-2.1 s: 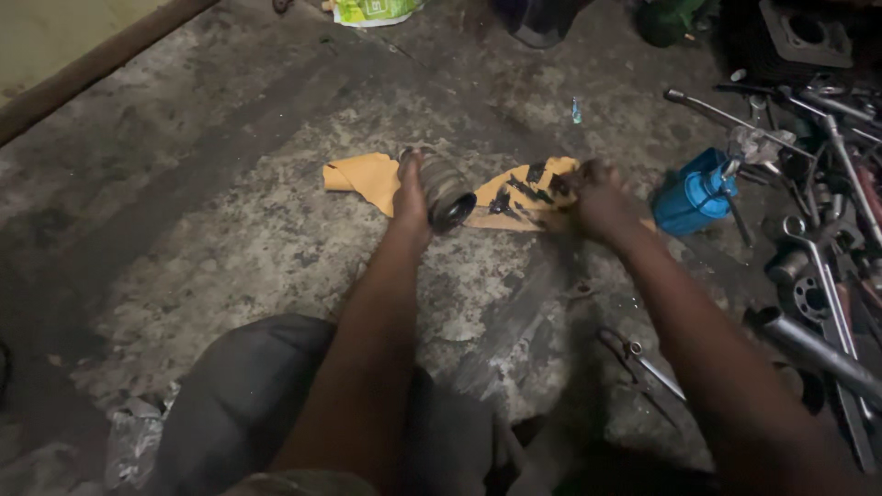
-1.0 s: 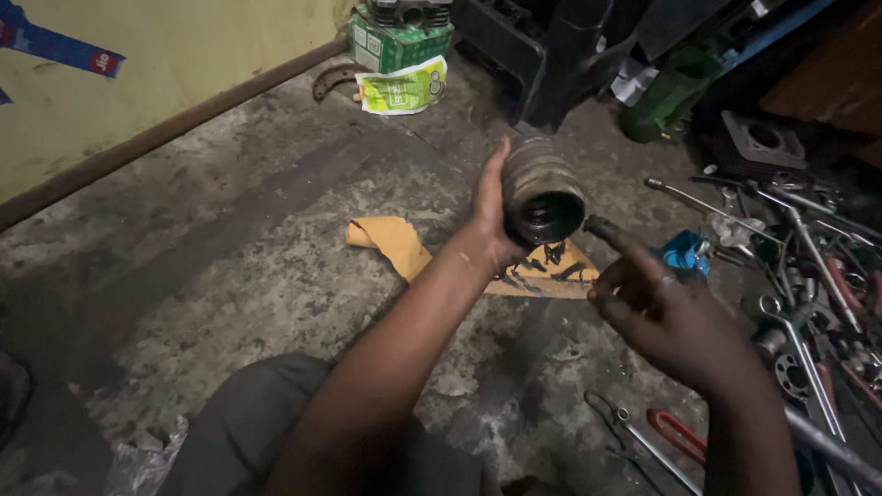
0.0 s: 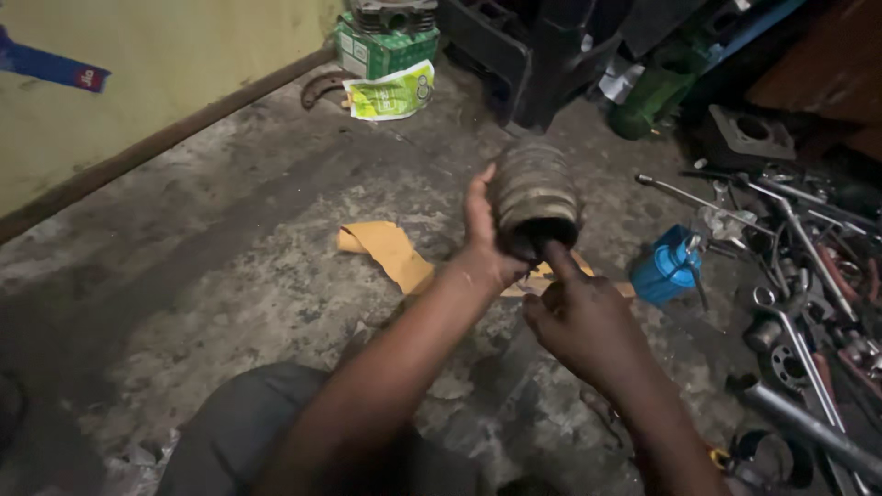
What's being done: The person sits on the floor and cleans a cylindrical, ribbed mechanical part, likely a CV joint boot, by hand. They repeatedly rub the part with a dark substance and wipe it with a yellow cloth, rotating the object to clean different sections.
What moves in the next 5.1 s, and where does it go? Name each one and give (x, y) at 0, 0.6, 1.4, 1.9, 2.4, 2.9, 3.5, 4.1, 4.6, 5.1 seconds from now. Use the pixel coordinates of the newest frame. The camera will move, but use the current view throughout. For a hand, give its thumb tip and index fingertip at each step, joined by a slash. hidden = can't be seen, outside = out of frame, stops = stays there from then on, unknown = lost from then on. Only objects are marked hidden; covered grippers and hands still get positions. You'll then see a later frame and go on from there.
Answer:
ribbed rubber CV joint boot: (535, 198) (526, 194) (554, 180) (558, 183) (428, 152) (416, 229) (421, 230) (427, 239) (430, 235) (470, 205)
left hand: (492, 162)/(552, 164) (460, 150)/(534, 154) (501, 138)/(558, 144) (510, 139)/(561, 147) (377, 139)/(417, 126) (382, 222)/(404, 218) (386, 221)/(403, 218) (392, 226)/(410, 225) (395, 223)/(412, 223) (439, 165)/(455, 173)
right hand: (529, 307)/(549, 239) (510, 308)/(523, 249) (541, 308)/(534, 258) (571, 298)/(576, 305) (528, 309)/(531, 235) (464, 290)/(478, 255) (492, 272)/(490, 273) (490, 265)/(482, 264) (501, 246)/(501, 230) (559, 321)/(549, 258)

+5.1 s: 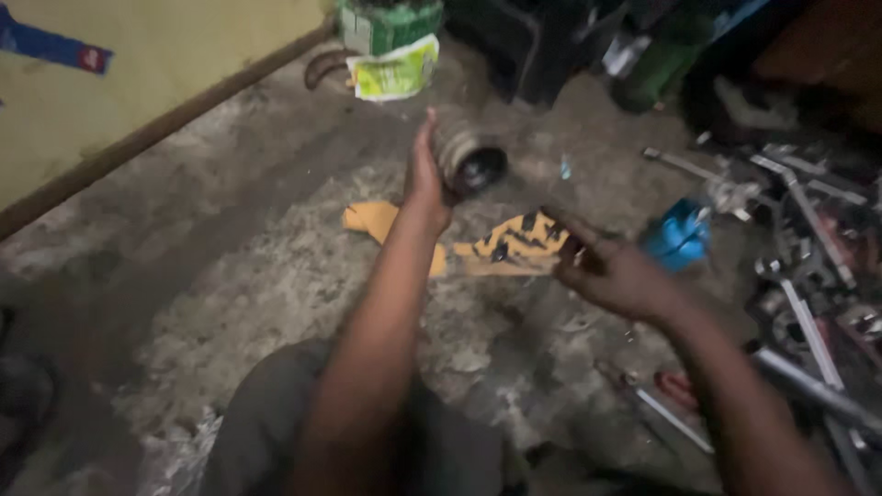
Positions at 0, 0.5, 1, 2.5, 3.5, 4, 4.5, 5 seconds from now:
ribbed rubber CV joint boot: (466, 154) (471, 180) (496, 177) (535, 213) (549, 225) (560, 221) (561, 208) (564, 211)
left hand: (427, 113)/(448, 120) (436, 121)/(467, 132) (462, 129)/(500, 137) (514, 163)/(533, 167) (522, 187)/(541, 192) (546, 187)/(530, 190) (551, 162)/(573, 170) (547, 165)/(575, 175)
right hand: (562, 275)/(551, 209) (537, 322)/(525, 226) (541, 306)/(539, 226) (535, 289)/(544, 246) (554, 266)/(552, 248) (561, 262)/(552, 239) (553, 265)/(549, 232) (538, 259)/(538, 235)

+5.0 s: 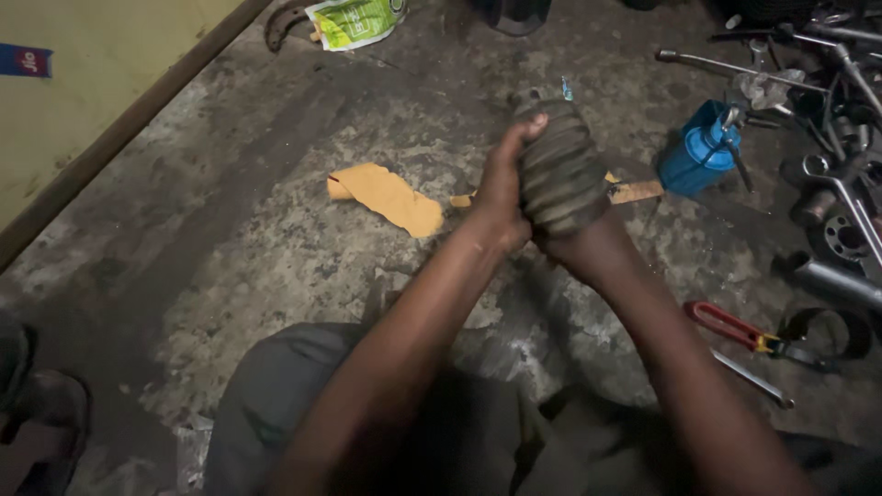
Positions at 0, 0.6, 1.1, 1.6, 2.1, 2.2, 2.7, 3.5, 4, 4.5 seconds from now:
ribbed rubber CV joint boot: (560, 167) (567, 164) (534, 176) (536, 162) (531, 172) (531, 168) (554, 149) (427, 186) stops
left hand: (536, 118)/(567, 127) (537, 134)/(552, 127) (518, 134)/(541, 132) (498, 131)/(521, 132) (512, 126)/(532, 129) (513, 127)/(535, 128) (536, 99)/(565, 92) (384, 160)/(402, 166) (389, 154)/(398, 180) (390, 153)/(403, 169)
right hand: (537, 221)/(535, 196) (551, 224)/(537, 195) (518, 236)/(510, 212) (541, 210)/(529, 188) (517, 225)/(509, 199) (512, 227)/(506, 195) (521, 226)/(519, 198) (512, 230)/(500, 187) (494, 234)/(478, 200) (499, 216)/(498, 196)

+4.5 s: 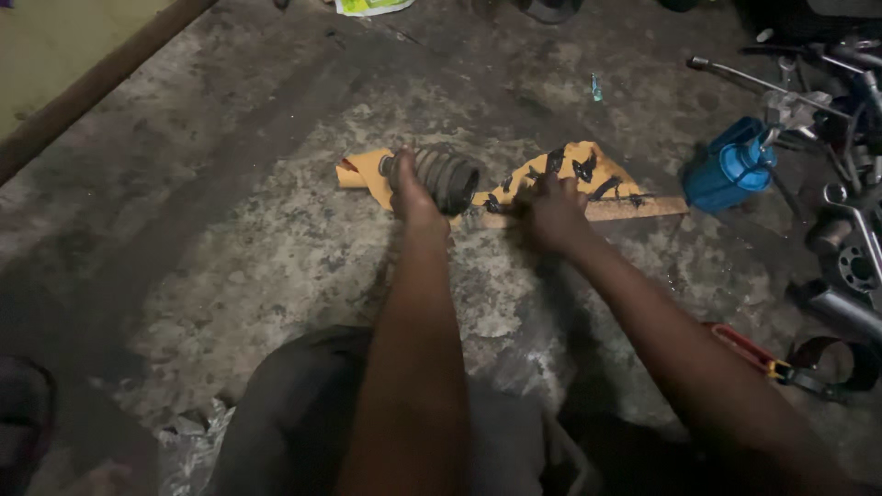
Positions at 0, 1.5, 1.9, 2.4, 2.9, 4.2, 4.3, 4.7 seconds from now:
ribbed rubber CV joint boot: (440, 176) (438, 176) (435, 175) (436, 172) (438, 172) (475, 177) (493, 187) (439, 167)
torn grease-stained yellow paper strip: (535, 182) (535, 182) (535, 182) (535, 182) (535, 182) (545, 187) (553, 182) (534, 183)
left hand: (405, 145)/(415, 161) (392, 150)/(408, 157) (395, 149)/(411, 160) (400, 146)/(408, 169) (402, 143)/(411, 159) (445, 141)/(459, 154) (462, 149)/(479, 157) (410, 145)/(422, 159)
right hand: (516, 220)/(516, 198) (502, 232)/(484, 214) (491, 216)/(485, 220) (477, 240)/(491, 230) (541, 214)/(530, 208) (558, 249)/(562, 193) (548, 242)/(550, 196) (524, 250)/(521, 209)

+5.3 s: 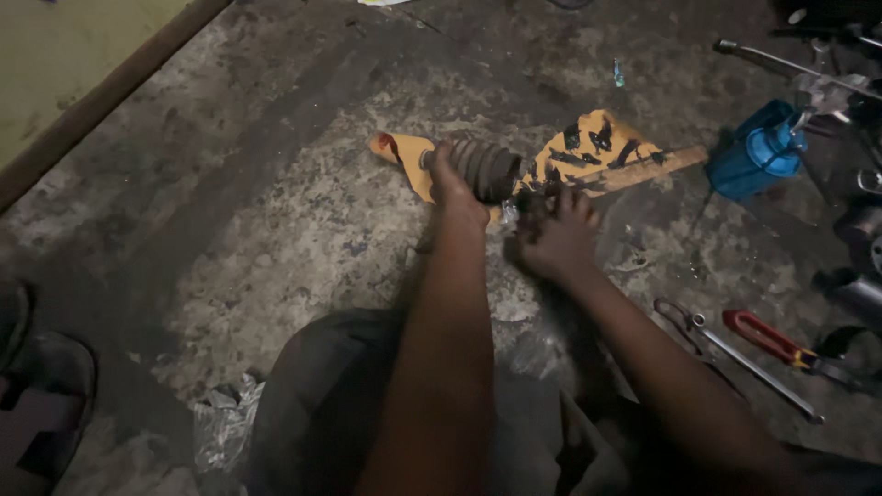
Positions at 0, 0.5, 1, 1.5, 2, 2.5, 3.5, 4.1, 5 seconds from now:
ribbed rubber CV joint boot: (481, 168) (466, 160) (460, 161) (452, 159) (469, 160) (460, 157) (566, 211) (586, 207) (593, 193)
torn grease-stained yellow paper strip: (555, 168) (571, 164) (568, 161) (561, 165) (620, 157) stops
left hand: (441, 142)/(461, 144) (430, 133)/(441, 145) (424, 133)/(434, 154) (415, 130)/(430, 142) (427, 134)/(426, 168) (424, 132)/(427, 165) (537, 134)/(571, 151) (580, 144)/(585, 156) (563, 137)/(586, 138)
right hand: (523, 232)/(530, 198) (518, 235)/(511, 202) (500, 226)/(496, 185) (493, 243)/(501, 211) (512, 185)/(521, 188) (510, 156)/(549, 122) (683, 213)/(816, 166) (647, 219)/(757, 168) (652, 214)/(729, 170)

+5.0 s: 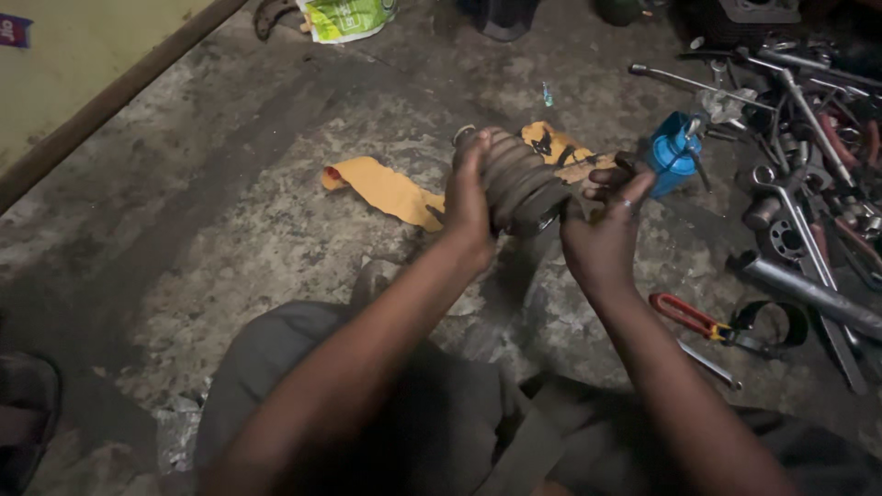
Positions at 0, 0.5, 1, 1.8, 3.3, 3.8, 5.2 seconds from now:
ribbed rubber CV joint boot: (514, 180) (469, 166) (518, 184) (520, 192) (545, 172) (575, 150) (515, 201)
left hand: (482, 132)/(507, 138) (422, 113)/(466, 120) (522, 232)/(533, 147) (502, 215)/(552, 177) (557, 178)/(579, 160) (528, 171)/(530, 154) (533, 185)/(537, 172)
right hand: (567, 200)/(620, 160) (587, 182)/(619, 144) (616, 265)/(608, 181) (541, 276)/(544, 238) (521, 292)/(532, 291) (574, 273)/(575, 275) (523, 301)/(527, 275)

